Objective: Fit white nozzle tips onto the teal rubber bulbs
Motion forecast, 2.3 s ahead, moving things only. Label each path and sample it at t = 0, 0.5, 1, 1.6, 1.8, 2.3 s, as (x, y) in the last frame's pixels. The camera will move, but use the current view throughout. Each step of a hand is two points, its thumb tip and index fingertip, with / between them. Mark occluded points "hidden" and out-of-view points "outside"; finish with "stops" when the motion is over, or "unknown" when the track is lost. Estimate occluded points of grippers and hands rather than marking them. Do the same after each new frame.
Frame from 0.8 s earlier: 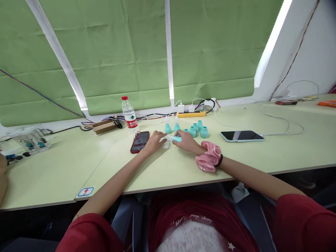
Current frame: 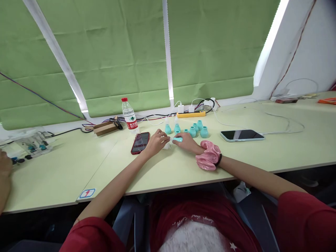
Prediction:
white nozzle tip: (171, 140) (171, 142) (170, 144) (163, 142) hidden hidden
left hand: (169, 140)/(171, 140) (169, 143)/(168, 147) (168, 147)/(169, 149) (164, 142)/(165, 144) (165, 138)/(166, 142) (167, 138)/(167, 148)
right hand: (173, 141)/(173, 140) (175, 143)/(173, 144) (174, 145)/(171, 145) (175, 140)/(173, 138) (174, 142)/(173, 139) (170, 146)/(170, 148)

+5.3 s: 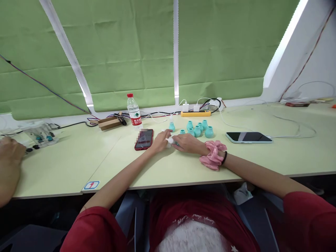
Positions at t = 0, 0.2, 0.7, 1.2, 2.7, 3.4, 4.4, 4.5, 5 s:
teal rubber bulb: (176, 143) (179, 143) (180, 143) (183, 144) (181, 144) (182, 144) (184, 140) (186, 138) (183, 137)
white nozzle tip: (170, 140) (171, 140) (171, 139) (176, 137) (176, 137) (177, 136) (175, 133) (169, 130) hidden
left hand: (169, 133)/(173, 133) (170, 131)/(170, 141) (171, 130)/(166, 140) (171, 137)/(168, 135) (173, 137)/(175, 138) (175, 136)/(176, 136) (173, 129)/(173, 133) (170, 128)/(170, 131) (169, 137)/(171, 138)
right hand: (173, 146)/(174, 143) (174, 144)/(176, 142) (174, 143)/(173, 143) (177, 136)/(177, 138) (177, 136)/(178, 141) (178, 134)/(176, 138) (179, 131)/(177, 136) (181, 129)/(180, 136) (177, 140)/(180, 141)

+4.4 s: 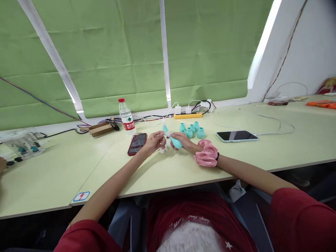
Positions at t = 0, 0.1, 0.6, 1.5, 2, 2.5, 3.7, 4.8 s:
teal rubber bulb: (176, 143) (178, 141) (176, 140) (176, 142) (184, 132) (197, 122) (183, 150) (192, 139)
white nozzle tip: (167, 136) (161, 133) hidden hidden hidden hidden hidden hidden
left hand: (165, 132)/(165, 136) (162, 131)/(163, 135) (162, 140)/(164, 141) (165, 135)/(162, 143) (177, 151)/(179, 143) (206, 152)/(202, 150) (171, 135)/(171, 135) (164, 120)/(163, 113)
right hand: (171, 134)/(170, 139) (172, 132)/(172, 139) (170, 143)/(173, 144) (170, 145)/(172, 145) (180, 130)/(181, 133) (197, 113)/(194, 117) (182, 152)/(180, 147) (184, 137)/(188, 134)

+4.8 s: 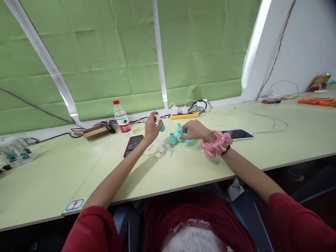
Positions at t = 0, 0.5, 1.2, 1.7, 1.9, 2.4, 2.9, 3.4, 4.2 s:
teal rubber bulb: (162, 127) (175, 138) (176, 138) (176, 143) stops
white nozzle tip: (158, 119) (167, 136) (170, 136) (169, 137) stops
left hand: (160, 121)/(159, 114) (169, 137)/(164, 133) (169, 145)/(171, 144) (169, 142)/(170, 143) (168, 139)/(168, 140) (169, 139)/(169, 139) (168, 139)/(170, 141) stops
right hand: (181, 138)/(185, 134) (169, 141)/(167, 136) (170, 139)/(172, 135) (169, 136)/(169, 141) stops

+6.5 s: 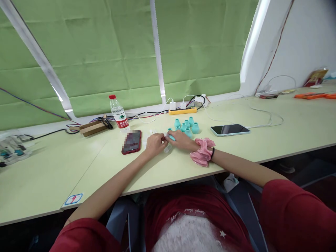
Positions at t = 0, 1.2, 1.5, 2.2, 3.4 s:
left hand: (165, 140)/(164, 143) (163, 141)/(162, 142) (163, 141)/(163, 142) (161, 140)/(163, 140) (166, 134)/(165, 140)

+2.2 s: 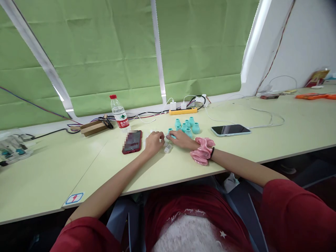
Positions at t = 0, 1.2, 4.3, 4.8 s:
left hand: (162, 140)/(163, 140) (166, 133)/(165, 140) (169, 141)/(165, 132) (165, 139)/(168, 135)

